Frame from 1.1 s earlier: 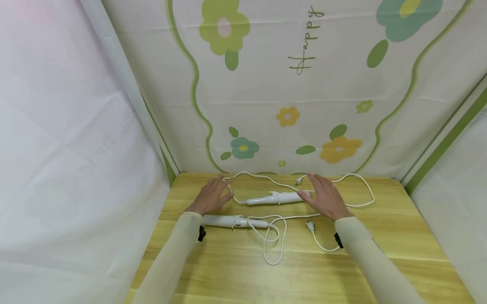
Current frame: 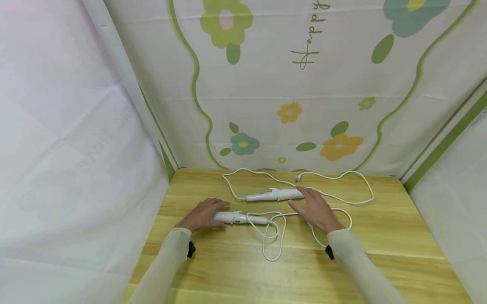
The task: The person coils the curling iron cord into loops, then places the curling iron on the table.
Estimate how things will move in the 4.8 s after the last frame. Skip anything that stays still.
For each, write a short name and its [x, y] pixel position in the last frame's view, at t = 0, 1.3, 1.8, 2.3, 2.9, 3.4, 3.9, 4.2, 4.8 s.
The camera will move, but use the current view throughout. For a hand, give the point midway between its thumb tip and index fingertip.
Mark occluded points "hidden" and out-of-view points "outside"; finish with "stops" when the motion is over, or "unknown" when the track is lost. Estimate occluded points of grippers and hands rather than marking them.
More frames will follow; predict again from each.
white curling iron with cord: [236, 218] [237, 220] [241, 223] [242, 226] [240, 229] [235, 221] [230, 206] [231, 202] [234, 198]
left hand: [227, 217] [227, 220] [230, 222] [232, 226] [229, 227] [221, 223] [213, 211] [215, 209] [219, 206]
right hand: [294, 195] [260, 214] [250, 220] [253, 224] [270, 223] [289, 217] [299, 224] [297, 220] [315, 215]

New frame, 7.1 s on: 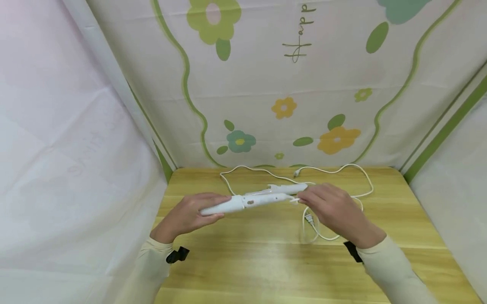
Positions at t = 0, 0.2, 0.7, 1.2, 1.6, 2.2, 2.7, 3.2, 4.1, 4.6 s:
white curling iron with cord: [245, 202] [247, 212] [251, 214] [250, 188] [253, 186] [258, 186] [256, 198] [260, 194] [260, 180] [255, 176]
left hand: [225, 210] [226, 219] [227, 218] [227, 200] [234, 196] [240, 191] [236, 199] [238, 196] [240, 185] [236, 182]
right hand: [301, 202] [297, 197] [290, 204] [289, 206] [294, 203] [304, 190] [299, 182] [295, 189] [294, 198] [297, 199]

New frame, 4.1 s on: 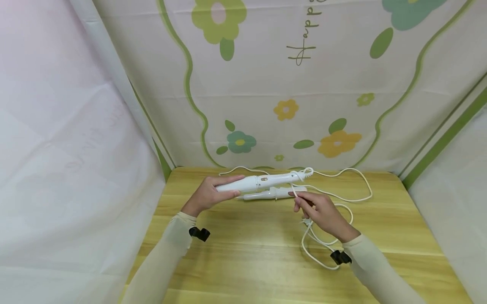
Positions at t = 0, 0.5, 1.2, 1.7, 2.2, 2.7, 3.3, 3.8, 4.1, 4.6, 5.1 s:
white curling iron with cord: [260, 182] [255, 177] [250, 173] [252, 201] [252, 210] [253, 202] [252, 192] [250, 182] [246, 178] [245, 180] [251, 201]
left hand: [240, 186] [236, 183] [231, 180] [233, 202] [231, 209] [230, 202] [232, 196] [230, 188] [226, 185] [227, 188] [234, 206]
right hand: [293, 200] [296, 202] [301, 203] [305, 192] [293, 193] [286, 210] [284, 213] [282, 204] [283, 204] [289, 213] [298, 203]

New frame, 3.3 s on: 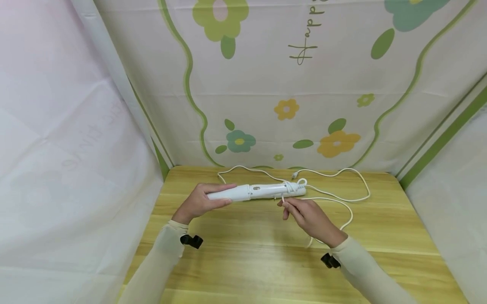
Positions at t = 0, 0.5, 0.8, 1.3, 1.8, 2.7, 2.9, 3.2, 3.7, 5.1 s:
white curling iron with cord: [253, 192] [250, 181] [246, 177] [245, 180] [251, 201] [258, 222] [257, 212] [254, 199] [254, 193] [248, 204]
left hand: [233, 195] [230, 188] [226, 184] [227, 187] [234, 206] [235, 220] [234, 214] [232, 204] [233, 199] [228, 209]
right hand: [284, 212] [283, 203] [283, 203] [290, 212] [298, 203] [291, 205] [288, 212] [283, 217] [281, 216] [296, 210]

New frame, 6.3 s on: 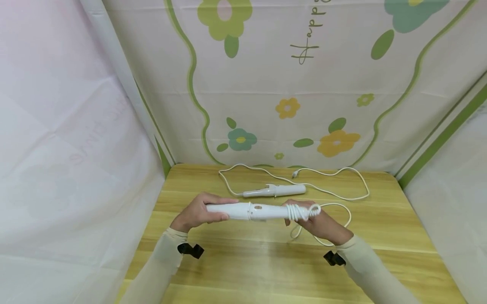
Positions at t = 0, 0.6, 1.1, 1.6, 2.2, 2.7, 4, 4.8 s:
white curling iron with cord: [257, 211] [256, 194] [241, 176] [248, 186] [255, 214] [260, 219] [249, 187] [246, 184]
left hand: [233, 212] [234, 201] [222, 188] [229, 194] [235, 214] [237, 218] [227, 194] [226, 192]
right hand: [285, 217] [282, 204] [282, 208] [288, 213] [295, 204] [290, 205] [280, 206] [283, 212]

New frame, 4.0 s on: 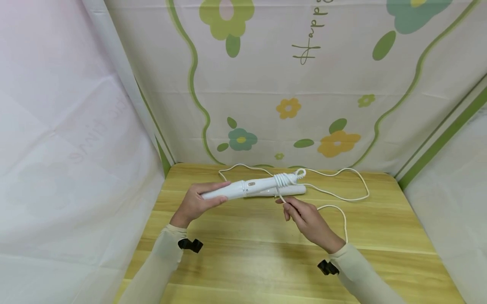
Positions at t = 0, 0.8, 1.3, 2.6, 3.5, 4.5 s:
white curling iron with cord: [250, 187] [247, 184] [253, 205] [258, 220] [253, 192] [246, 186]
left hand: [227, 194] [226, 192] [234, 210] [233, 217] [230, 199] [225, 194]
right hand: [280, 206] [284, 212] [289, 207] [280, 223] [278, 206] [278, 218]

